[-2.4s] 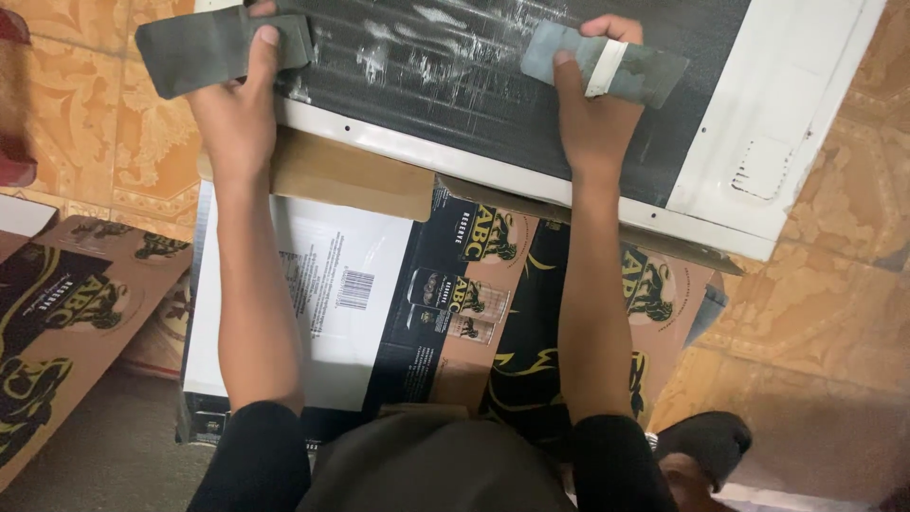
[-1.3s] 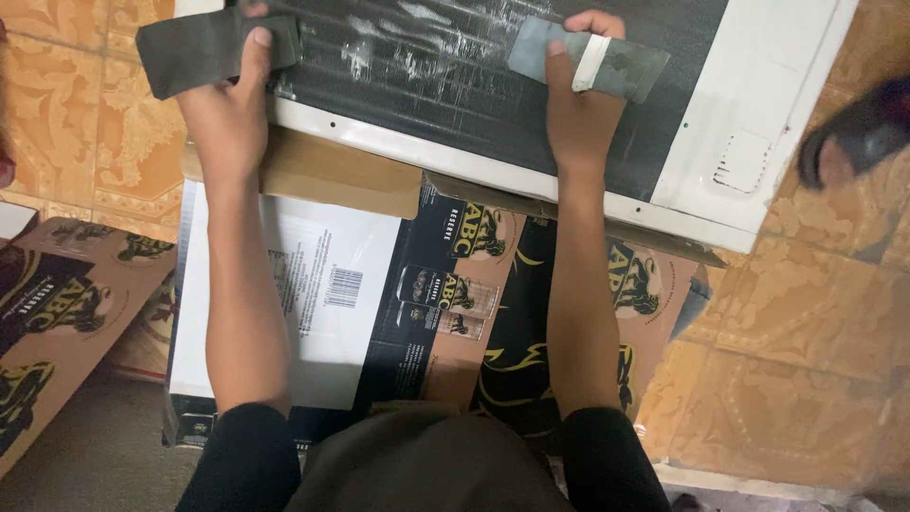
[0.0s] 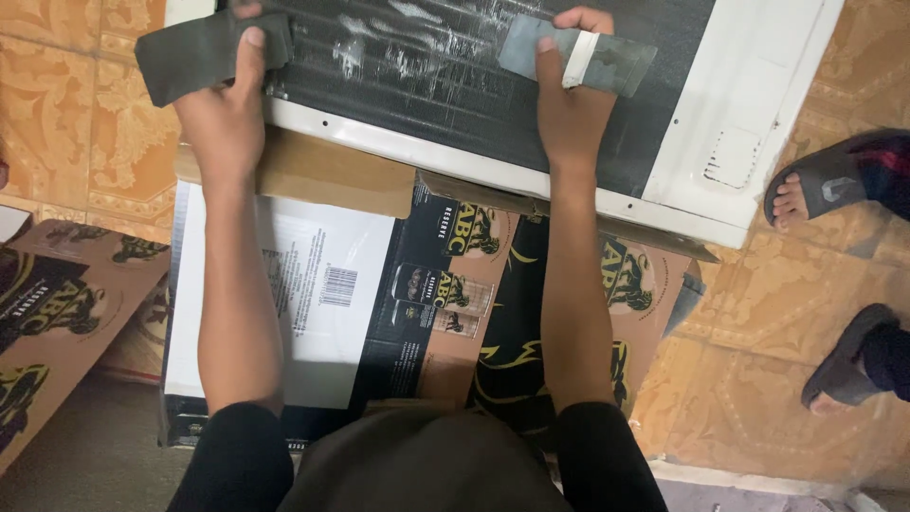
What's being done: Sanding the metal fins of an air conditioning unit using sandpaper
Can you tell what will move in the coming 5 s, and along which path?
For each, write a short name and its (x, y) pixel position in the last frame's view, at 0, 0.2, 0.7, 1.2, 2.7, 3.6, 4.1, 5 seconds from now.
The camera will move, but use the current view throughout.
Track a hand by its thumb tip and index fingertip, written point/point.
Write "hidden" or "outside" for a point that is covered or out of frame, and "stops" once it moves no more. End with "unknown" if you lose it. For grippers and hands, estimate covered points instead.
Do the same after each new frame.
plain grey sandpaper strip: (213, 53) (219, 54) (219, 56) (214, 52) (197, 43) (198, 45) (197, 46) (184, 53)
grey sandpaper strip with white band: (577, 57) (578, 57) (376, 48) (337, 28) (270, 13) (277, 12) (265, 6) (654, 112)
left hand: (247, 30)/(251, 14) (250, 29)/(252, 14) (244, 34)/(242, 35) (235, 25)/(232, 59) (220, 24)/(233, 10) (222, 22)/(229, 5) (225, 23)/(233, 6) (202, 8)/outside
right hand: (551, 39)/(559, 30) (551, 44)/(558, 31) (339, 59)/(357, 35) (303, 53)/(310, 11) (254, 49)/(252, 20) (259, 46)/(254, 14) (248, 41)/(240, 13) (604, 78)/(645, 69)

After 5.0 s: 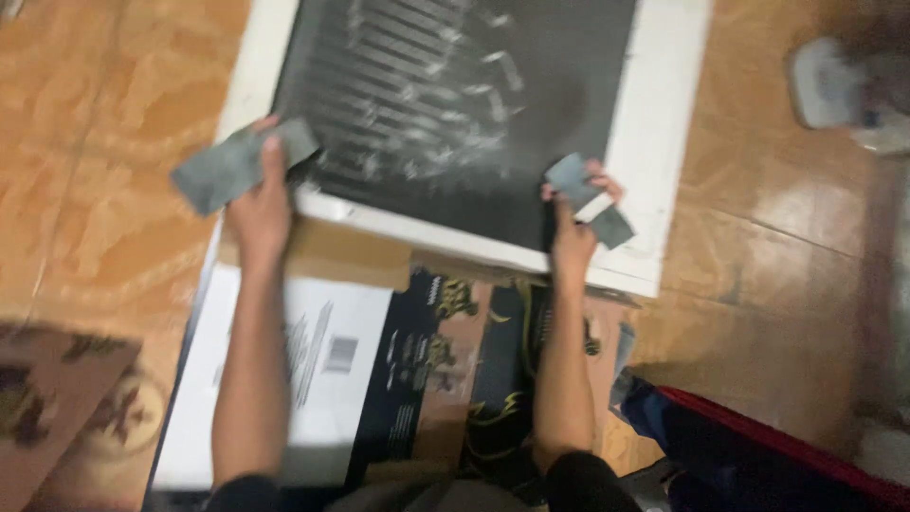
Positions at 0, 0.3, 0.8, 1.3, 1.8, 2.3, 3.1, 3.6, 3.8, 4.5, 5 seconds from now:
plain grey sandpaper strip: (245, 164) (242, 173) (333, 143) (450, 78) (434, 77) (441, 66) (429, 98) (429, 95) (430, 94) (425, 87) (428, 102)
grey sandpaper strip with white band: (590, 202) (562, 205) (578, 177) (560, 102) (561, 102) (559, 102) (535, 122) (532, 121) (532, 120) (558, 106) (547, 106)
left hand: (270, 133)/(269, 119) (274, 142)/(274, 129) (359, 123)/(368, 105) (483, 82)/(484, 64) (467, 69)/(465, 59) (466, 72)/(472, 58) (462, 104)/(466, 95) (460, 103)/(465, 94) (460, 102)/(464, 93) (461, 100)/(448, 88) (462, 107)/(461, 100)
right hand: (555, 181)/(580, 176) (535, 196)/(556, 184) (541, 172)/(573, 167) (532, 107)/(559, 84) (538, 93)/(552, 72) (537, 93)/(564, 64) (501, 130)/(527, 114) (499, 133)/(517, 99) (494, 131)/(518, 80) (511, 114)/(567, 58) (510, 124)/(548, 75)

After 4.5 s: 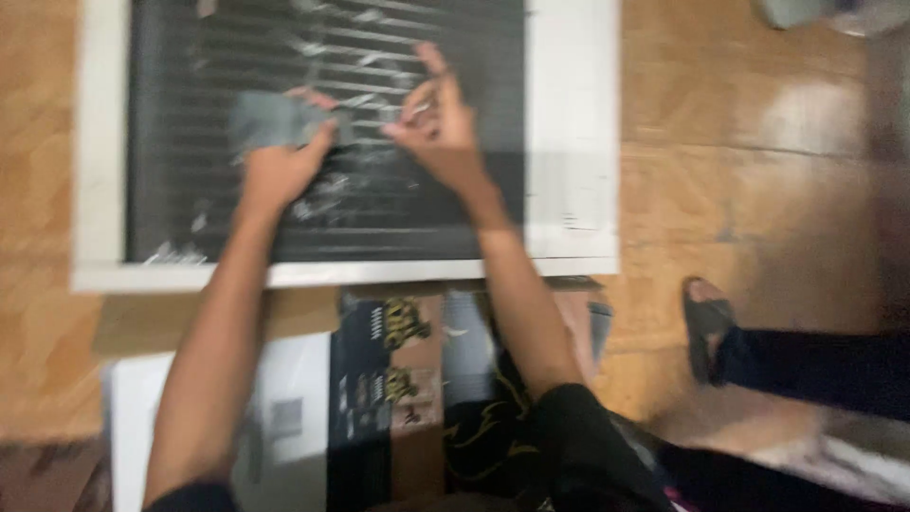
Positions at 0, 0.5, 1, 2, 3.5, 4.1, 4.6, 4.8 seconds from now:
plain grey sandpaper strip: (284, 122) (287, 140) (281, 139) (286, 139) (316, 158) (311, 157) stops
grey sandpaper strip with white band: (431, 105) (424, 107) (424, 104) (421, 115) (406, 133) stops
left hand: (327, 126)/(315, 115) (329, 133)/(327, 126) (324, 133)/(325, 126) (324, 137)/(326, 124) (354, 165)/(332, 141) (348, 159)/(331, 136) stops
right hand: (382, 129)/(422, 51) (387, 138)/(414, 72) (385, 136)/(408, 74) (387, 140)/(398, 81) (380, 160)/(390, 131) (390, 156)/(391, 130) stops

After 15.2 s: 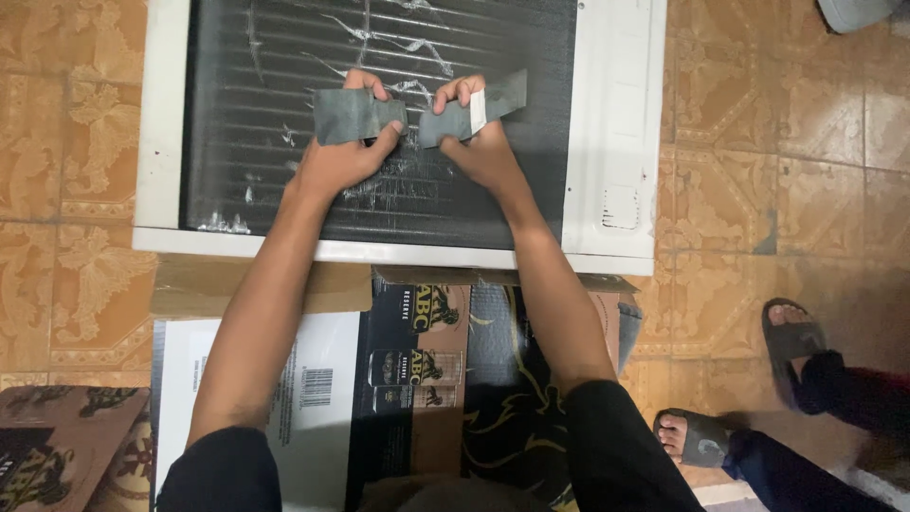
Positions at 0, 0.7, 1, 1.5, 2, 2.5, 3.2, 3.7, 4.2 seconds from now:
plain grey sandpaper strip: (358, 115) (357, 116) (358, 116) (359, 117) (357, 117) (354, 122) (364, 120) (352, 109) (309, 22)
grey sandpaper strip with white band: (473, 111) (474, 109) (469, 112) (466, 116) (467, 115) (473, 111) (474, 108) (486, 105) (494, 102)
left hand: (394, 121)/(383, 100) (394, 121)/(381, 99) (396, 120)/(383, 100) (395, 122)/(382, 99) (392, 123)/(381, 102) (384, 115)/(395, 108) (401, 138)/(400, 114) (380, 96)/(384, 86) (344, 25)/(350, 17)
right hand: (448, 136)/(458, 110) (446, 137)/(459, 109) (445, 137)/(454, 112) (447, 141)/(451, 113) (447, 136)/(457, 112) (435, 122)/(452, 89) (429, 116)/(445, 103) (444, 102)/(463, 97) (460, 94)/(474, 91)

